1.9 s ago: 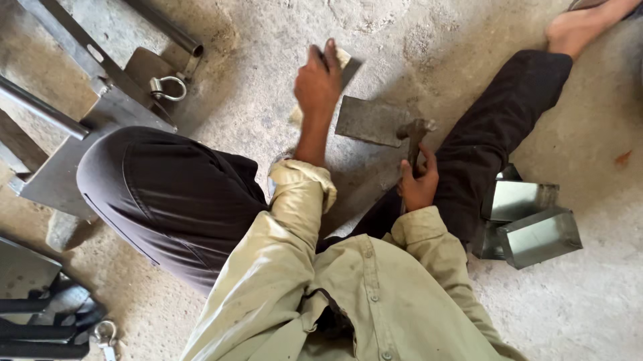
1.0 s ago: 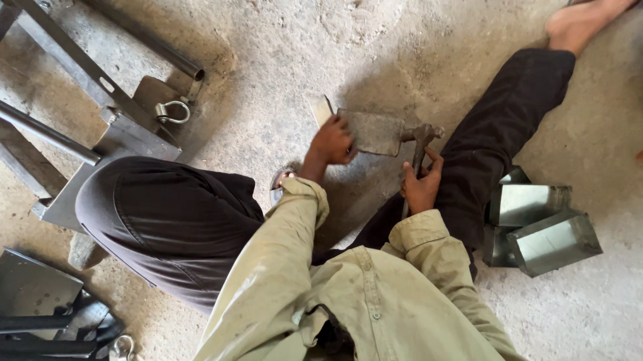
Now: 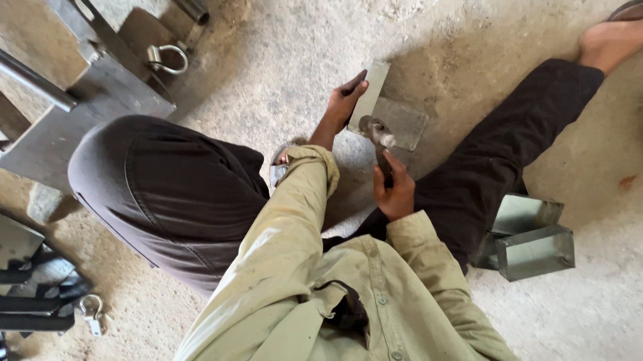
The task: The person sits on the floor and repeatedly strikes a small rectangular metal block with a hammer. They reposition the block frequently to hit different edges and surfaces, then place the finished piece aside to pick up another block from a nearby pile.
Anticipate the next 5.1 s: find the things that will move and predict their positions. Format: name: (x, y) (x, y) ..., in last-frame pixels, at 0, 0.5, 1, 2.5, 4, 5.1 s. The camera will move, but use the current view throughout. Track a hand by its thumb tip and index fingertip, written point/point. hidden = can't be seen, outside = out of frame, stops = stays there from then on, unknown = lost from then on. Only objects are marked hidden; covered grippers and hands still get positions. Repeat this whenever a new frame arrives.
shallow sheet-metal tray: (369, 96) (368, 104) (370, 92) (361, 102) (367, 119) (365, 117)
ball-peen hammer: (382, 152) (373, 152) (366, 149) (420, 147) (435, 153) (440, 161)
left hand: (365, 86)/(364, 76) (368, 86)/(368, 75) (365, 90)/(365, 78) (345, 96)/(354, 81) (378, 101)/(389, 83) (413, 94)/(391, 112)
right hand: (376, 168)/(388, 152) (371, 167)/(373, 148) (367, 168)/(369, 151) (410, 159)/(428, 145) (424, 165)/(439, 155) (429, 176)/(444, 157)

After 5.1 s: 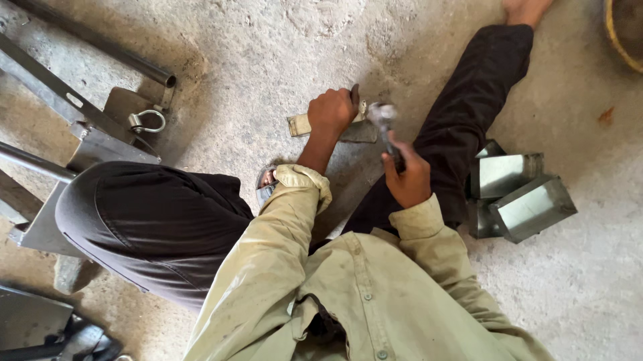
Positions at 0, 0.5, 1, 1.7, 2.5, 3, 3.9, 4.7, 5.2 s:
shallow sheet-metal tray: (323, 120) (329, 119) (329, 119) (326, 104) (367, 88) (368, 91) (330, 124) (319, 115) (316, 115)
ball-peen hammer: (389, 137) (393, 137) (391, 142) (393, 152) (359, 139) (372, 146) (380, 113) (397, 118) (389, 137)
left hand: (358, 88)/(346, 109) (360, 85)/(347, 102) (354, 82)/(344, 103) (330, 69)/(336, 95) (335, 90)/(344, 93) (334, 87)/(344, 91) (345, 97)/(337, 80) (340, 97)/(334, 80) (345, 105)/(333, 76)
right hand: (383, 154)/(391, 133) (389, 156)/(396, 137) (387, 163)/(398, 142) (387, 171)/(398, 149) (359, 165)/(366, 141) (370, 166)/(377, 145) (379, 135)/(386, 112) (393, 141)/(404, 121) (387, 149)/(392, 133)

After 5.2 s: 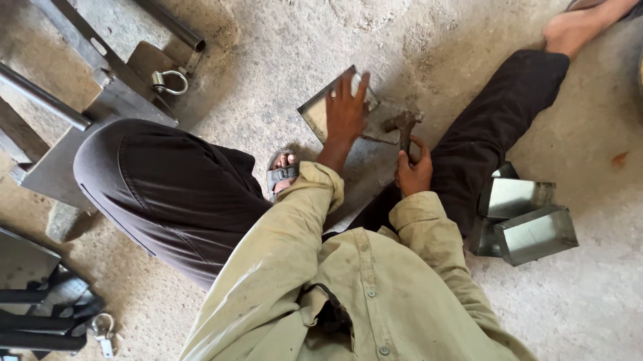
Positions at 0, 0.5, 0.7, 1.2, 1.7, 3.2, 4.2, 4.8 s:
shallow sheet-metal tray: (337, 104) (344, 103) (349, 101) (353, 94) (352, 94) (349, 109) (347, 113) (345, 115)
ball-peen hammer: (405, 139) (408, 134) (410, 129) (410, 126) (405, 134) (405, 133) (419, 132) (412, 127)
left hand: (367, 100)/(362, 68) (367, 98)/(360, 72) (368, 102)/(373, 74) (367, 98)/(374, 70) (365, 123)/(367, 114) (382, 98)/(367, 110) (378, 90)/(361, 107) (374, 99)/(357, 116)
right hand: (400, 151)/(408, 136) (401, 151)/(411, 136) (403, 148)/(415, 132) (407, 143)/(413, 126) (401, 149)/(411, 129) (401, 148)/(411, 129) (409, 149)/(420, 128) (404, 148)/(420, 128)

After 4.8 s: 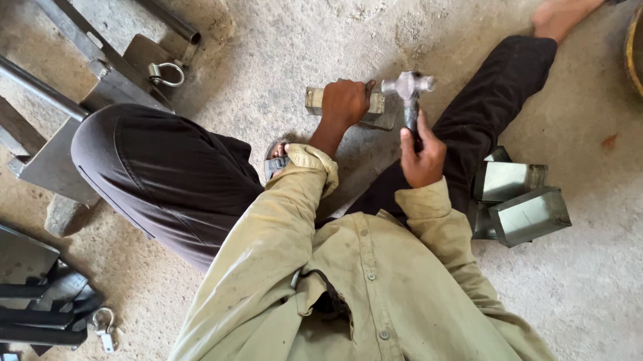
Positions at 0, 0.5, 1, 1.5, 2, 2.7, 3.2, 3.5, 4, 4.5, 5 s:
shallow sheet-metal tray: (345, 101) (346, 102) (345, 98) (341, 102) (314, 97) (344, 77) (347, 79) (351, 80) (350, 78) (353, 76) (355, 90)
ball-peen hammer: (411, 108) (406, 109) (406, 114) (412, 118) (409, 122) (394, 122) (368, 124) (373, 105) (366, 105) (358, 103) (362, 114)
left hand: (373, 84)/(357, 102) (375, 84)/(359, 101) (375, 82)/(358, 101) (366, 82)/(356, 95) (334, 115)/(327, 109) (359, 71)/(351, 46) (363, 61)/(356, 41) (370, 58)/(361, 40) stops
right hand: (404, 129)/(419, 108) (400, 126)/(414, 105) (401, 133)/(414, 108) (404, 136)/(413, 121) (405, 136)/(410, 118) (391, 137)/(398, 125) (371, 141)/(372, 116) (375, 118)/(380, 102) (375, 118)/(372, 99) (366, 115)/(368, 98) (369, 122)/(371, 106)

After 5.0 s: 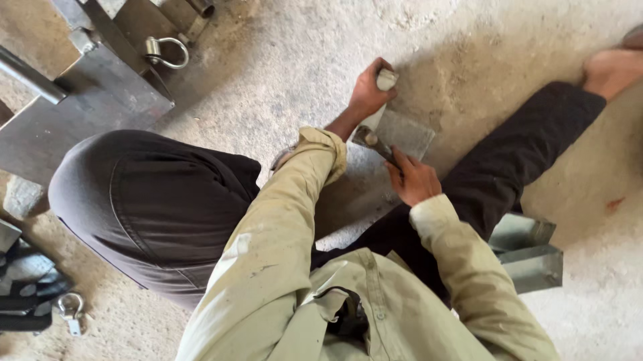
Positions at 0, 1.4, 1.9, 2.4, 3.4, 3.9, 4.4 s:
shallow sheet-metal tray: (374, 110) (323, 115) (308, 107) (378, 111) (390, 132) stops
ball-peen hammer: (381, 149) (416, 156) (415, 159) (432, 153) (467, 183) (477, 166) (480, 178)
left hand: (395, 82)/(389, 60) (310, 107)/(307, 91) (302, 117)/(305, 122) (380, 116)/(391, 107) (415, 127)/(409, 122) stops
right hand: (387, 161)/(392, 142) (412, 168)/(412, 156) (417, 171)/(416, 158) (426, 169)/(423, 158) (449, 204)/(475, 186) (459, 194)/(484, 176) (465, 208)/(489, 190)

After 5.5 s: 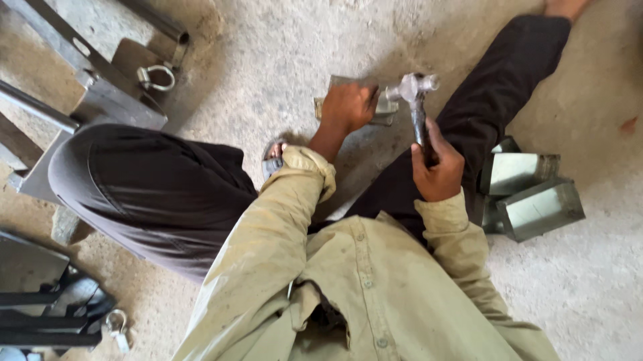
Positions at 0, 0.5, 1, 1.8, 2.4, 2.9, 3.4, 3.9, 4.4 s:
shallow sheet-metal tray: (356, 105) (356, 101) (354, 88) (347, 96) (337, 100) (340, 103) (355, 93) (364, 93) (370, 89)
ball-peen hammer: (418, 114) (435, 103) (423, 124) (421, 123) (404, 120) (375, 124) (388, 129) (394, 121) (385, 116)
left hand: (379, 91)/(374, 90) (375, 96)/(369, 97) (350, 98)/(347, 99) (322, 83)/(287, 65) (346, 101)/(358, 44) (347, 95)/(364, 60) (355, 129)/(360, 63) (360, 113)/(370, 56) (366, 113)/(375, 56)
right hand: (413, 139)/(425, 116) (423, 137)/(438, 114) (414, 140)/(422, 122) (413, 140)/(422, 122) (398, 142)/(408, 122) (378, 141)/(381, 124) (379, 144)/(387, 141) (379, 138)/(395, 127) (382, 127)/(381, 127)

